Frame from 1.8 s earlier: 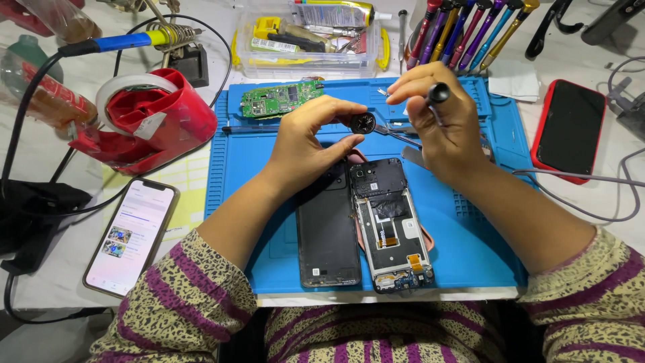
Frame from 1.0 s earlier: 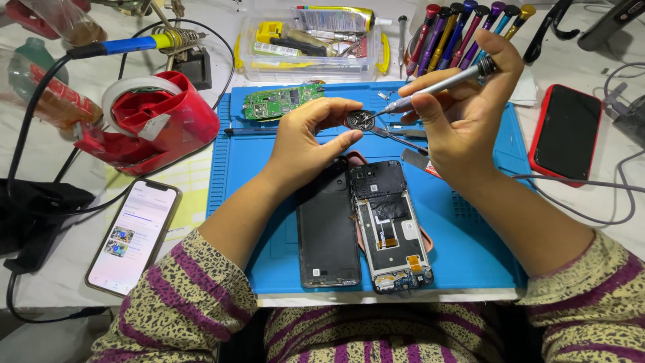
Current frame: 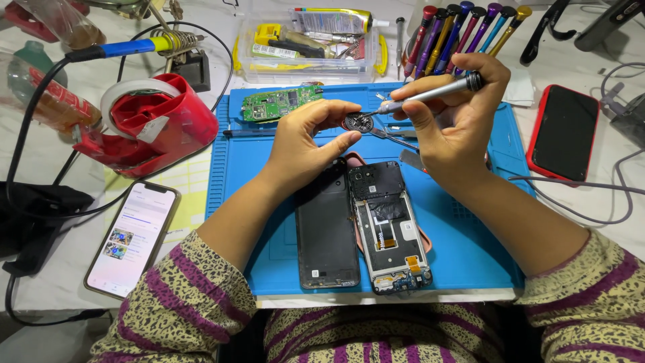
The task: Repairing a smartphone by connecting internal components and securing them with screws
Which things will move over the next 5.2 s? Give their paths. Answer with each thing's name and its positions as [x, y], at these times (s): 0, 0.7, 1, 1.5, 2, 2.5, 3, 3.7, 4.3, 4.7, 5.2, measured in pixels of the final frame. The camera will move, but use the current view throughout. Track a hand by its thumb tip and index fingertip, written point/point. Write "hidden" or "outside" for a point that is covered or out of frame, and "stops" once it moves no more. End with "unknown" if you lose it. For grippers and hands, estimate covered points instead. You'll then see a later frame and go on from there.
small round black screw holder: [359, 123] [362, 128] [359, 122] [359, 123] [360, 122] [371, 139] [362, 125] stops
left hand: [358, 136]/[359, 109] [362, 143]/[362, 116] [357, 136]/[358, 108] [358, 136]/[359, 110] [358, 137]/[359, 109] [368, 153]/[372, 130] [361, 141]/[361, 112] [358, 139]/[358, 110] [359, 141]/[361, 117] [351, 126]/[362, 116] [356, 126]/[358, 125]
right hand: [404, 103]/[454, 68] [419, 96]/[469, 63] [403, 107]/[449, 73] [406, 106]/[454, 73] [411, 106]/[458, 74] [419, 94]/[463, 65] [412, 102]/[458, 71] [407, 105]/[456, 72] [416, 98]/[459, 68] [410, 97]/[452, 70] [409, 102]/[453, 73]

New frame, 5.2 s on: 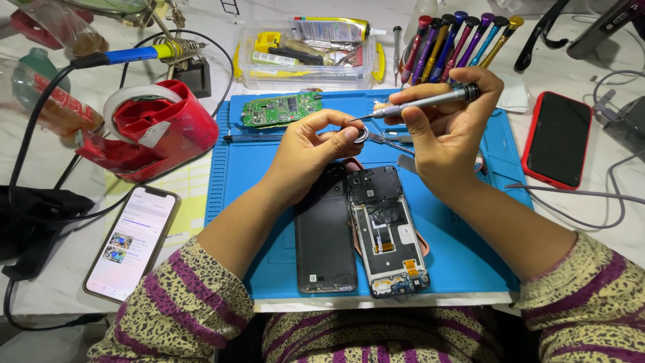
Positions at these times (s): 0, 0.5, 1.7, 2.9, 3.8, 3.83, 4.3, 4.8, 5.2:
silver precision screwdriver: [421, 103] [424, 107] [425, 112] [421, 120] [419, 118] [420, 117] [426, 112] [385, 146] [376, 160]
small round black screw holder: [357, 133] [353, 132] [352, 135] [353, 138] [352, 143] [353, 143] [351, 139] [328, 119] [330, 123]
left hand: [356, 133]/[357, 131] [350, 128]/[352, 127] [351, 133]/[355, 129] [352, 133]/[356, 135] [354, 138]/[360, 139] [354, 138]/[359, 139] [357, 142]/[360, 134] [337, 120]/[338, 112] [337, 125]/[340, 116]
right hand: [407, 110]/[449, 82] [409, 112]/[458, 87] [407, 119]/[456, 88] [415, 125]/[454, 103] [407, 124]/[448, 95] [407, 123]/[447, 93] [416, 118]/[461, 81] [374, 156]/[389, 115] [363, 172]/[369, 137]

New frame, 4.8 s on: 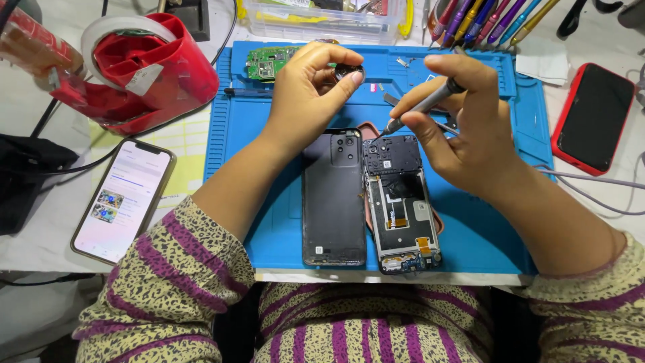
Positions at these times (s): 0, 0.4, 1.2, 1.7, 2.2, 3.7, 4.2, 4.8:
silver precision screwdriver: [420, 107] [405, 124] [389, 136] [379, 142] [381, 140] [370, 142] [369, 145] [376, 156]
left hand: [359, 75]/[361, 65] [358, 80]/[362, 70] [359, 83]/[363, 72] [359, 86]/[364, 74] [353, 129]/[363, 141] [377, 147]/[360, 147] [370, 146]/[357, 148] [372, 144]/[370, 146]
right hand: [404, 119]/[431, 68] [388, 137]/[401, 94] [377, 143]/[383, 107] [378, 152]/[372, 126] [377, 150]/[379, 117] [385, 147]/[384, 126] [382, 150]/[378, 133] [362, 167]/[381, 150]

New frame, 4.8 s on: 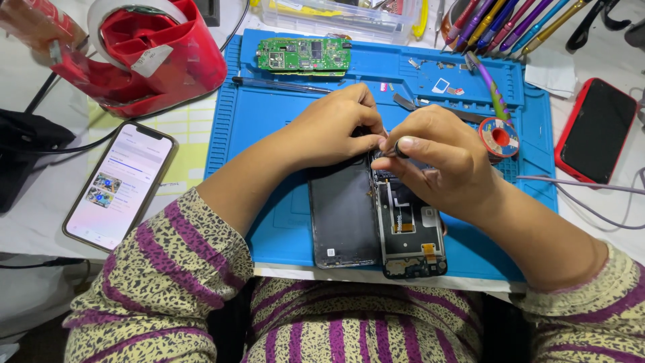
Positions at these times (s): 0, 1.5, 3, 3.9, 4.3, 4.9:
silver precision screwdriver: [395, 151] [390, 150] [449, 106] [491, 89] [487, 94] [496, 92]
small round black screw holder: hidden hidden [365, 116] [378, 126] [387, 108] [394, 119]
left hand: [383, 140]/[380, 143] [380, 140]/[377, 143] [381, 127]/[389, 120] [382, 132]/[405, 127] [397, 133]/[415, 105] [397, 135]/[423, 98]
right hand: [378, 162]/[405, 145] [376, 158]/[399, 143] [420, 126]/[491, 82] [472, 97]/[550, 53] [470, 102]/[552, 59] [479, 98]/[562, 59]

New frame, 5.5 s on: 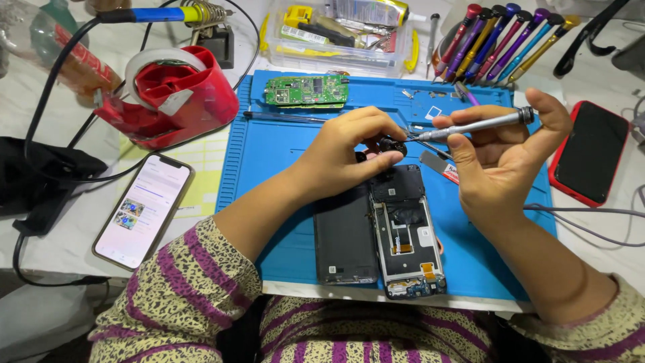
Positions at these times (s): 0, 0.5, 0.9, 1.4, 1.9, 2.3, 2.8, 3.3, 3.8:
silver precision screwdriver: [472, 127] [455, 154] [485, 149] [482, 154] [453, 178] [444, 174] [449, 183] [461, 171] [431, 191]
small round black screw holder: [391, 147] [389, 151] [390, 144] [398, 135] [395, 136] [386, 131] [381, 128] stops
left hand: [400, 156]/[403, 144] [392, 152]/[392, 153] [387, 144]/[390, 144] [386, 139]/[387, 124] [388, 143]/[394, 120] [388, 144]/[400, 114] [378, 136]/[391, 107] stops
right hand: [456, 131]/[522, 99] [431, 161]/[500, 138] [469, 151]/[547, 131] [456, 157]/[520, 136] [432, 179]/[436, 167] [425, 176]/[424, 165] [434, 185]/[432, 172] [445, 168]/[445, 161] [420, 187]/[420, 182]

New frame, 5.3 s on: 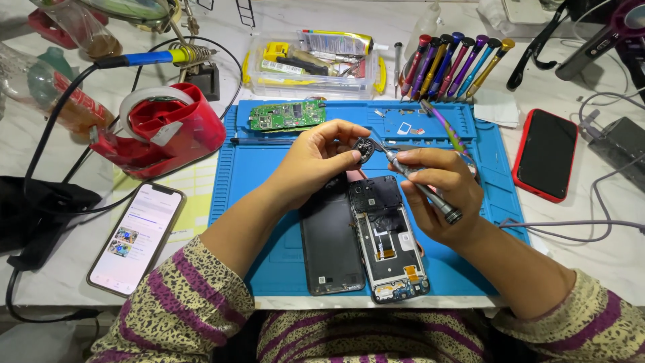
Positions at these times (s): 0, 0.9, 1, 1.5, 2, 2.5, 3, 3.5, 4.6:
silver precision screwdriver: [422, 188] [416, 193] [414, 193] [413, 194] [415, 199] [420, 201] [420, 203] [421, 202] [407, 171]
small round black screw holder: [363, 149] [366, 151] [367, 151] [367, 153] [372, 161] [371, 156] [372, 157] [370, 157] [345, 144]
left hand: [363, 155]/[369, 133] [362, 156]/[368, 134] [363, 158]/[369, 136] [363, 159]/[369, 138] [371, 166]/[376, 147] [369, 164]/[373, 143] [368, 164]/[372, 144] [368, 162]/[372, 142] [342, 146]/[357, 130]
right hand: [400, 181]/[411, 179] [398, 190]/[402, 186] [397, 189]/[399, 185] [395, 189]/[395, 184] [397, 190]/[395, 184] [398, 195]/[401, 190] [399, 195]/[402, 191] [402, 195]/[403, 192] [393, 184]/[434, 146]

